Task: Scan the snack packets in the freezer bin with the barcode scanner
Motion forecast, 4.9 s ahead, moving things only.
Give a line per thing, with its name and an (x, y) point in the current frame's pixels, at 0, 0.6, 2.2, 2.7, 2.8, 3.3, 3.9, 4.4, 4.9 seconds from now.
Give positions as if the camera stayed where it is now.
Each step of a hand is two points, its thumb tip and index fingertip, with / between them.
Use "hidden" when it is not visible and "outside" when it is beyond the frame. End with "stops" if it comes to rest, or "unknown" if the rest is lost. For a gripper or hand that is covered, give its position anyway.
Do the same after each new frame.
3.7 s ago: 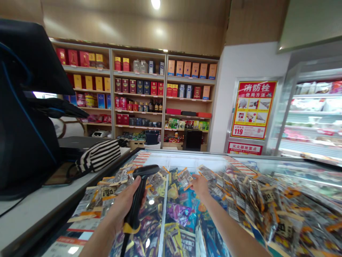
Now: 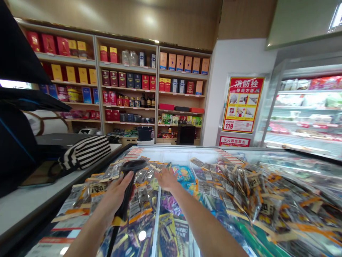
black and yellow barcode scanner: (127, 190) (148, 203) (148, 195) (131, 188) (129, 186) (122, 186) (149, 197) (154, 204) (154, 204)
clear orange-edged snack packet: hidden (202, 185) hidden (178, 165) (168, 169) hidden hidden hidden hidden
clear orange-edged snack packet: hidden hidden hidden hidden hidden hidden (194, 180) (202, 171) (201, 171)
left hand: (136, 172)/(135, 184) (154, 182)/(159, 192) (157, 177)/(157, 192) (139, 169)/(139, 182) (138, 169)/(137, 182) (133, 169)/(131, 180) (157, 177)/(156, 191) (161, 182)/(163, 199) (161, 184)/(164, 203)
right hand: (155, 172)/(161, 169) (207, 191)/(204, 184) unknown

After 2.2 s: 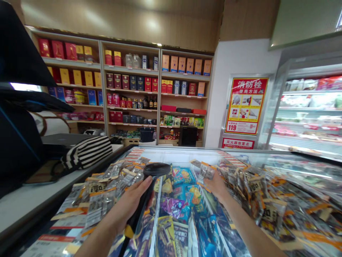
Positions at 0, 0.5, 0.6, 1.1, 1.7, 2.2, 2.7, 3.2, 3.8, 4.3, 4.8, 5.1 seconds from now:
black and yellow barcode scanner: (144, 196) (128, 188) (126, 186) (120, 186) (146, 198) (150, 205) (150, 206) (128, 189) (128, 188) (136, 193) (139, 196) (140, 198)
clear orange-edged snack packet: hidden (178, 166) (168, 170) hidden hidden hidden hidden hidden hidden hidden hidden hidden
clear orange-edged snack packet: hidden hidden hidden hidden (194, 182) (202, 174) (201, 173) (184, 176) hidden hidden hidden hidden
left hand: (154, 178)/(154, 193) (137, 169)/(136, 183) (136, 169)/(135, 182) (131, 170)/(129, 181) (154, 178)/(154, 193) (158, 184)/(160, 200) (157, 185)/(160, 205) (139, 172)/(137, 187) (138, 171)/(136, 186) (148, 176)/(145, 193) (149, 178)/(147, 193) (150, 179)/(148, 195)

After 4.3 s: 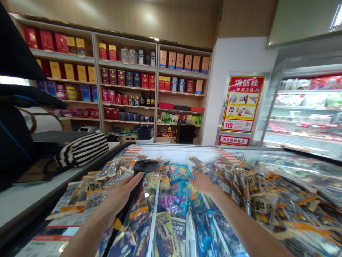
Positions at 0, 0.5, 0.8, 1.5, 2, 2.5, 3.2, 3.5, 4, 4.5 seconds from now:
black and yellow barcode scanner: (134, 191) (137, 194) (138, 195) (146, 201) (144, 198) (141, 197) (144, 200) stops
clear orange-edged snack packet: hidden (189, 180) (189, 179) (194, 173) (198, 168) (199, 170) (201, 172) (202, 174) (203, 174) (201, 167)
left hand: (146, 173)/(143, 190) (147, 175)/(145, 190) (148, 176)/(147, 192) (152, 182)/(156, 196) (149, 179)/(153, 192) (149, 179)/(151, 193) (151, 184)/(153, 197) (152, 187)/(151, 206) (153, 188)/(151, 207) (150, 181)/(158, 189)
right hand: (191, 177)/(192, 173) (190, 177)/(190, 179) (194, 186)/(193, 181) unknown

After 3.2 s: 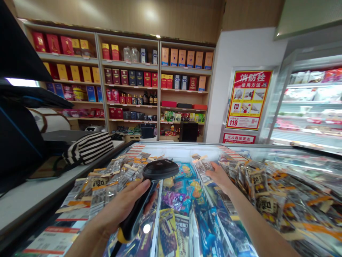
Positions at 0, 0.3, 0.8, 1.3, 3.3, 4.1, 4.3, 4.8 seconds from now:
black and yellow barcode scanner: (146, 196) (148, 197) (148, 198) (148, 196) (126, 189) (120, 187) (141, 181) (145, 184)
clear orange-edged snack packet: (204, 170) (205, 172) (206, 171) (204, 164) hidden (159, 173) hidden hidden
clear orange-edged snack packet: hidden hidden hidden hidden (198, 159) (198, 159) (198, 159) (192, 167)
left hand: (153, 181)/(155, 194) (154, 184)/(153, 202) (155, 185)/(153, 203) (152, 178)/(160, 186) (133, 168)/(136, 178) (129, 167)/(130, 182) (149, 163)/(149, 178) (152, 166)/(154, 180)

